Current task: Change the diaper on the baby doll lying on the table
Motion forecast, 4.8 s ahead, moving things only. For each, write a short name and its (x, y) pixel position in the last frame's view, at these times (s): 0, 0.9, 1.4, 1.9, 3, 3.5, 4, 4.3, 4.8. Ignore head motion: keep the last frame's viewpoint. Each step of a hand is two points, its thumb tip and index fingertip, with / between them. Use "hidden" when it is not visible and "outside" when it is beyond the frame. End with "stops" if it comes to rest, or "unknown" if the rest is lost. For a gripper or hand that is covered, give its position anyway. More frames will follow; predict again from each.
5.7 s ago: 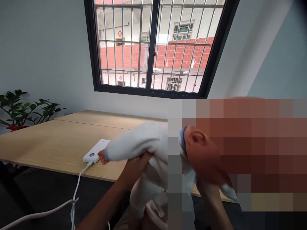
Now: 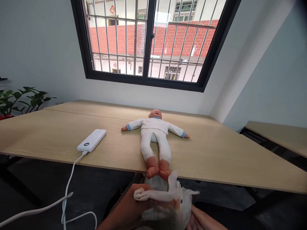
baby doll in white outfit: (154, 130) (154, 130) (154, 130) (155, 130) (157, 124) (158, 118) (154, 132) (154, 130) (155, 129)
white disposable diaper: (167, 204) (202, 196) (202, 193) (202, 191) (187, 185) (166, 164) (152, 149) (150, 150) (147, 156)
right hand: (185, 198)/(178, 220) (213, 194)/(206, 184) unknown

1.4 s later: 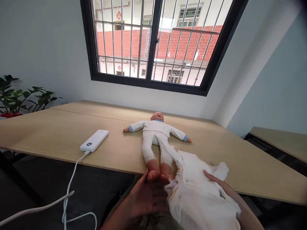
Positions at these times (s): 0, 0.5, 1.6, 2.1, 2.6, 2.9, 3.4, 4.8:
baby doll in white outfit: (156, 132) (157, 132) (159, 127) (160, 121) (156, 134) (156, 132) (157, 131) (158, 135)
white disposable diaper: (203, 199) (203, 197) (187, 190) (166, 167) (153, 152) (151, 152) (148, 158) (156, 159)
left hand: (150, 170)/(166, 181) (153, 168)/(165, 175) (161, 118)/(163, 127) (168, 105)/(175, 113) (150, 157)/(158, 164) (150, 147)/(156, 154) (157, 131)/(161, 137) (145, 161)/(159, 171)

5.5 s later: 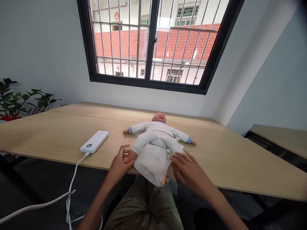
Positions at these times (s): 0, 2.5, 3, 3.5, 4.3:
white disposable diaper: (154, 161) (161, 140) (159, 140) stops
left hand: (135, 159)/(130, 147) (170, 156)/(180, 145) (170, 134)/(169, 130) (170, 137)/(169, 132) (168, 151)/(175, 144)
right hand: (180, 167)/(169, 159) (178, 136)/(181, 135) (178, 142)/(178, 146) (181, 137)/(182, 136) (171, 128)/(175, 126)

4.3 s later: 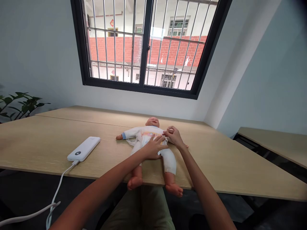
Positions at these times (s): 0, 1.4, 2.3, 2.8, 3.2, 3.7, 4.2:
left hand: (161, 155)/(168, 147) (146, 133)/(147, 134) (137, 137)/(135, 137) (141, 137)/(140, 133) unknown
right hand: (164, 132)/(168, 130) (173, 127)/(171, 130) (141, 134)/(144, 135) (142, 134)/(149, 135) (141, 135)/(148, 137) (141, 134)/(143, 134) (142, 129)/(142, 125)

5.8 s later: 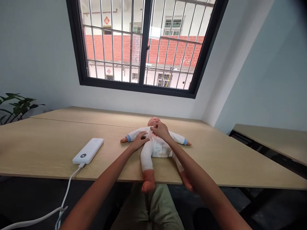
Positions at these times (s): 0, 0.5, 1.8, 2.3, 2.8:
right hand: (153, 129)/(154, 133) (157, 136)/(162, 137) (167, 137)/(166, 137) unknown

